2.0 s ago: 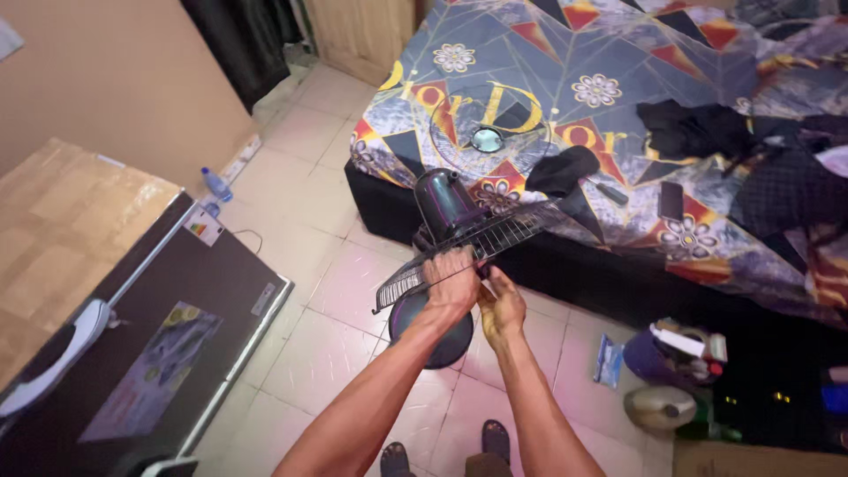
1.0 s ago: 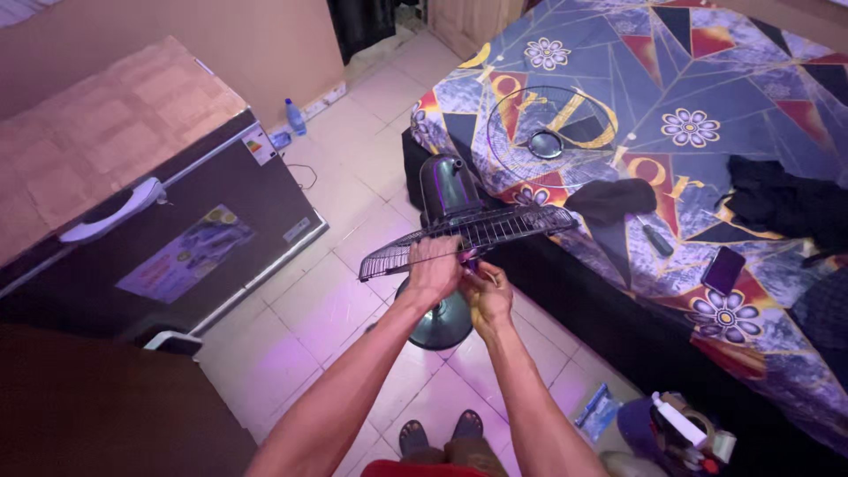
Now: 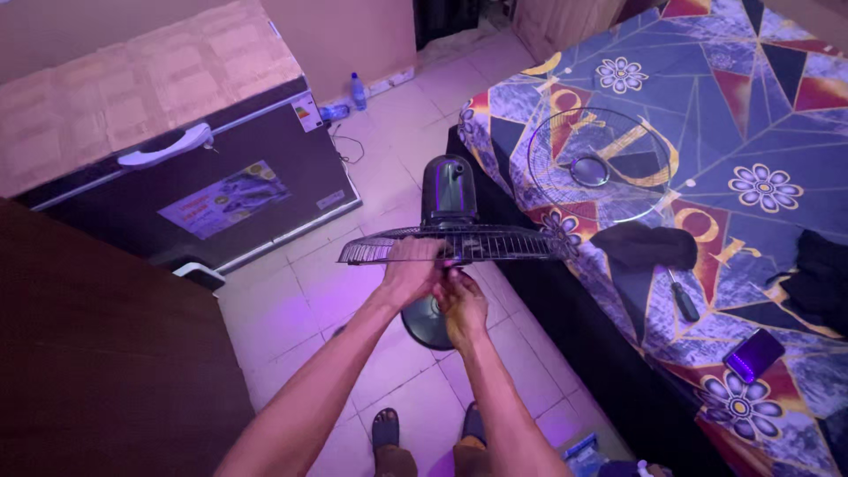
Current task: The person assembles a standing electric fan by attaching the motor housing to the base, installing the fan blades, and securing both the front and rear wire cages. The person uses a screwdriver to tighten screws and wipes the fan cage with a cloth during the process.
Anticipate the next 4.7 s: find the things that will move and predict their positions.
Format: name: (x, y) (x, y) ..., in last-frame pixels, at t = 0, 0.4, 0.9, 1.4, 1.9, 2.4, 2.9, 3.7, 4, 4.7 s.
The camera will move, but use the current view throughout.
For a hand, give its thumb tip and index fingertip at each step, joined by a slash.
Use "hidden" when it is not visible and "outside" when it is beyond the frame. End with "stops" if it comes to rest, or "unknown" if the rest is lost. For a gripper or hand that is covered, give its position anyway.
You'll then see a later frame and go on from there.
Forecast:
right hand: (455, 276)/(455, 274) (461, 277)/(451, 272) (464, 279)/(456, 274) (467, 278)/(457, 272) (473, 280)/(465, 272) (488, 282)/(465, 280) (488, 283)/(468, 278) (471, 283)/(464, 274) (471, 279)/(461, 271) (466, 273)/(459, 271)

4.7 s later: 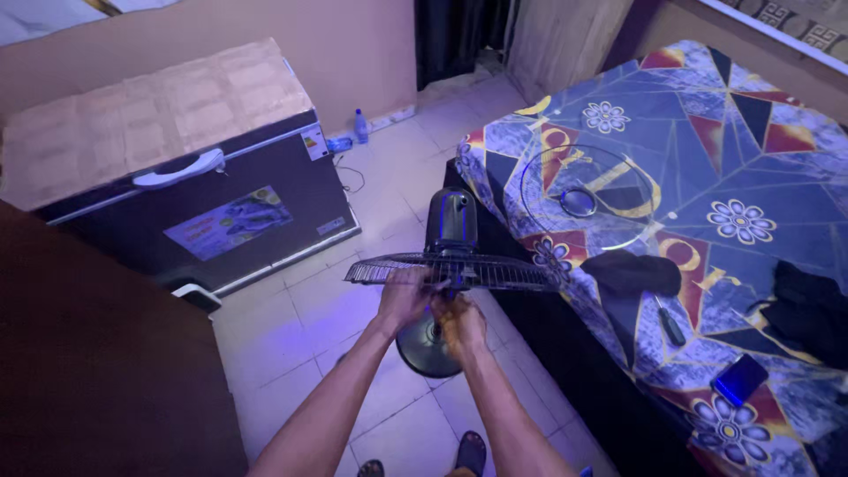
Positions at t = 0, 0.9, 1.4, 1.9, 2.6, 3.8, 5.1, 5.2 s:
black standing fan: (452, 262) (449, 268) (457, 267) (459, 265) (459, 262) (449, 289) stops
round wire front fan cage: (580, 201) (580, 201) (580, 201) (580, 201) (580, 201) (638, 214) outside outside
left hand: (435, 290)/(432, 274) (439, 294)/(434, 279) (434, 290)/(436, 286) (429, 290)/(429, 279) (444, 317)/(421, 296) (424, 380)/(419, 361) outside outside
right hand: (460, 295)/(453, 293) (464, 303)/(463, 294) (459, 291)/(446, 287) (462, 298)/(463, 296) (569, 288)/(578, 274) (703, 244)/(696, 231) outside outside

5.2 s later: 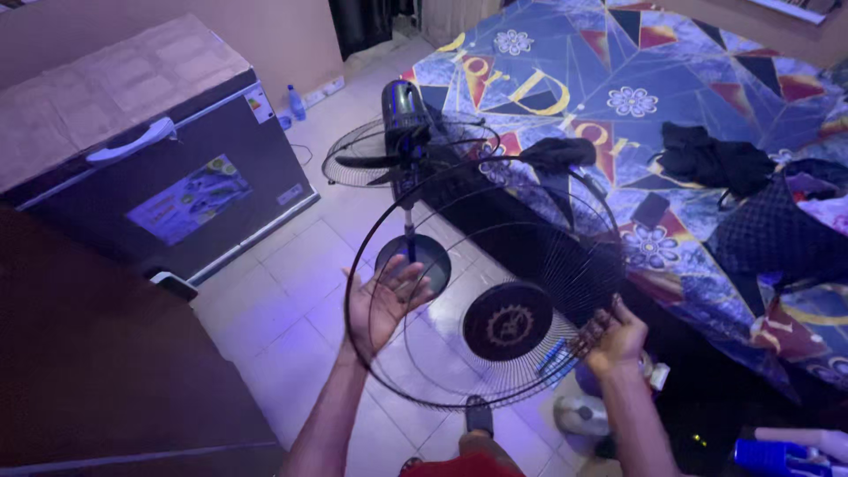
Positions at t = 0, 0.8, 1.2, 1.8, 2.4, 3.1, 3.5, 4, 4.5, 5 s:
round wire front fan cage: (493, 291) (448, 296) (459, 304) (477, 297) (513, 234) (472, 253) (411, 300) (352, 288) (305, 286) (285, 290)
dark wiping cloth: (559, 156) (559, 156) (559, 156) (559, 156) (559, 156) (544, 153) (412, 261) (362, 274) (328, 252) (341, 271)
left hand: (346, 268)/(401, 260) (310, 278)/(325, 301) (327, 276)/(349, 282) (367, 264)/(380, 279) (425, 225)/(436, 238) (393, 255)/(406, 263) (332, 284)/(343, 299) (267, 285)/(288, 304) (251, 266)/(260, 273) (254, 239)/(258, 257)
right hand: (617, 292)/(608, 321) (579, 293)/(558, 295) (579, 306)/(579, 310) (584, 289)/(574, 279) (548, 190)/(546, 181) (558, 147)/(562, 141) (416, 275)/(422, 236) (311, 279)/(298, 259) (286, 255)/(268, 235) (265, 256)/(272, 230)

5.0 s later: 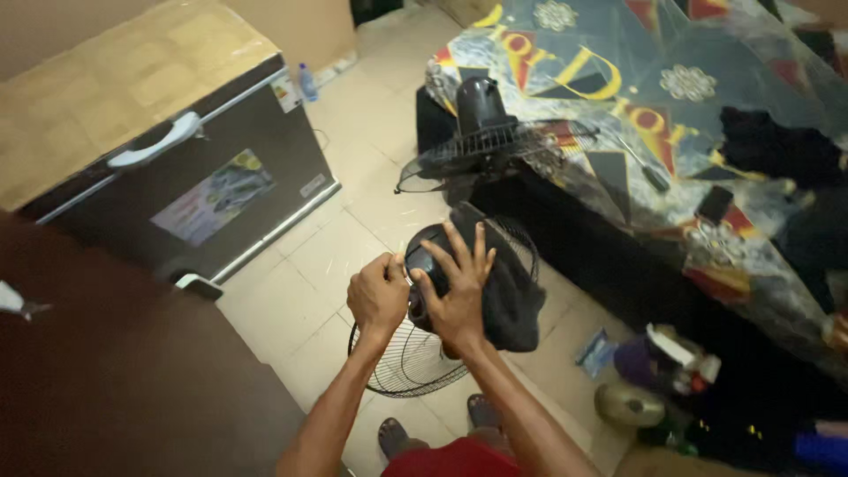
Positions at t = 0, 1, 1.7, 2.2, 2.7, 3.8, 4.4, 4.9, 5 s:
round wire front fan cage: (444, 311) (446, 311) (389, 289) (353, 267) (284, 204) (275, 48) (279, 36) (300, 20) (297, 15)
dark wiping cloth: (490, 285) (492, 288) (415, 276) (365, 264) (299, 196) (279, 49) (289, 34) (288, 5) (293, 18)
left hand: (397, 255)/(398, 274) (408, 260)/(408, 272) (299, 258)/(318, 279) (270, 243)/(285, 264) (208, 173)/(225, 199) (221, 20)/(229, 40) outside/(262, 15) outside outside
right hand: (416, 275)/(423, 247) (438, 262)/(430, 238) (383, 252)/(370, 233) (332, 246)/(300, 220) (278, 192)/(257, 166) (266, 38)/(268, 20) (290, 6)/outside outside outside

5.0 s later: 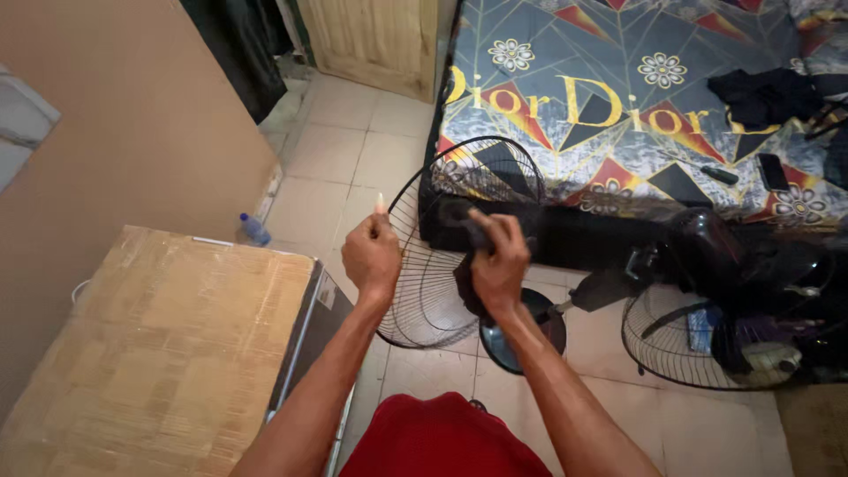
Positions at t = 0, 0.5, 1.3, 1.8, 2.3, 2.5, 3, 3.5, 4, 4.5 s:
round wire front fan cage: (458, 244) (462, 244) (467, 151) (498, 117) (528, 87) (524, 84) (543, 92) (532, 107) (524, 123) (518, 164)
dark wiping cloth: (474, 258) (482, 236) (460, 168) (499, 106) (534, 63) (527, 86) (557, 88) (536, 115) (512, 125) (502, 190)
left hand: (380, 210)/(388, 229) (408, 214)/(409, 232) (399, 110)/(400, 140) (455, 71)/(449, 102) (502, 40)/(491, 61) (520, 34)/(503, 53) (555, 43)/(540, 60) (566, 62)/(551, 77) (559, 85)/(548, 102) (561, 131)/(549, 145)
right hand: (479, 232)/(471, 201) (471, 196)/(474, 175) (471, 142)/(477, 133) (513, 77)/(521, 73) (552, 40)/(566, 33) (553, 73)/(562, 75) (578, 76)/(591, 81) (579, 112)/(593, 114) (542, 133)/(568, 125) (527, 203)/(553, 199)

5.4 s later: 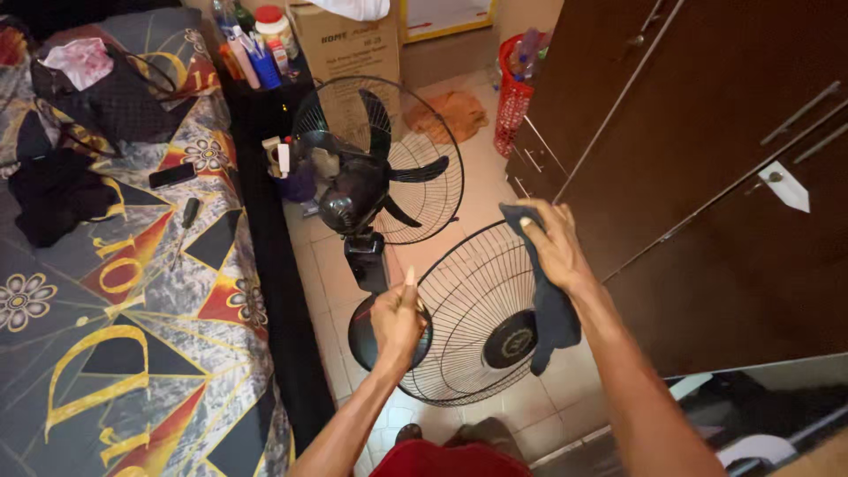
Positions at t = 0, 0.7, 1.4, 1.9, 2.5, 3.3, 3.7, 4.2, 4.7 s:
round wire front fan cage: (484, 318) (587, 228) (578, 165) (569, 156) (548, 94) (464, 38) (417, 17) (378, 26) (363, 26)
dark wiping cloth: (549, 294) (620, 206) (609, 154) (574, 158) (575, 72) (493, 40) outside (347, 0) (340, 12)
left hand: (412, 277)/(419, 312) (536, 195)/(535, 224) (517, 160)/(529, 173) (515, 143)/(526, 161) (496, 104)/(505, 111) (415, 61)/(429, 65) (387, 31)/(403, 39) (353, 34)/(369, 48) (370, 35)/(376, 44)
right hand: (526, 226)/(521, 208) (587, 184)/(589, 155) (592, 145)/(605, 129) (568, 133)/(572, 125) (547, 86)/(535, 59) (485, 11)/(482, 8) (411, 4)/outside (358, 11)/outside (354, 16)/(341, 12)

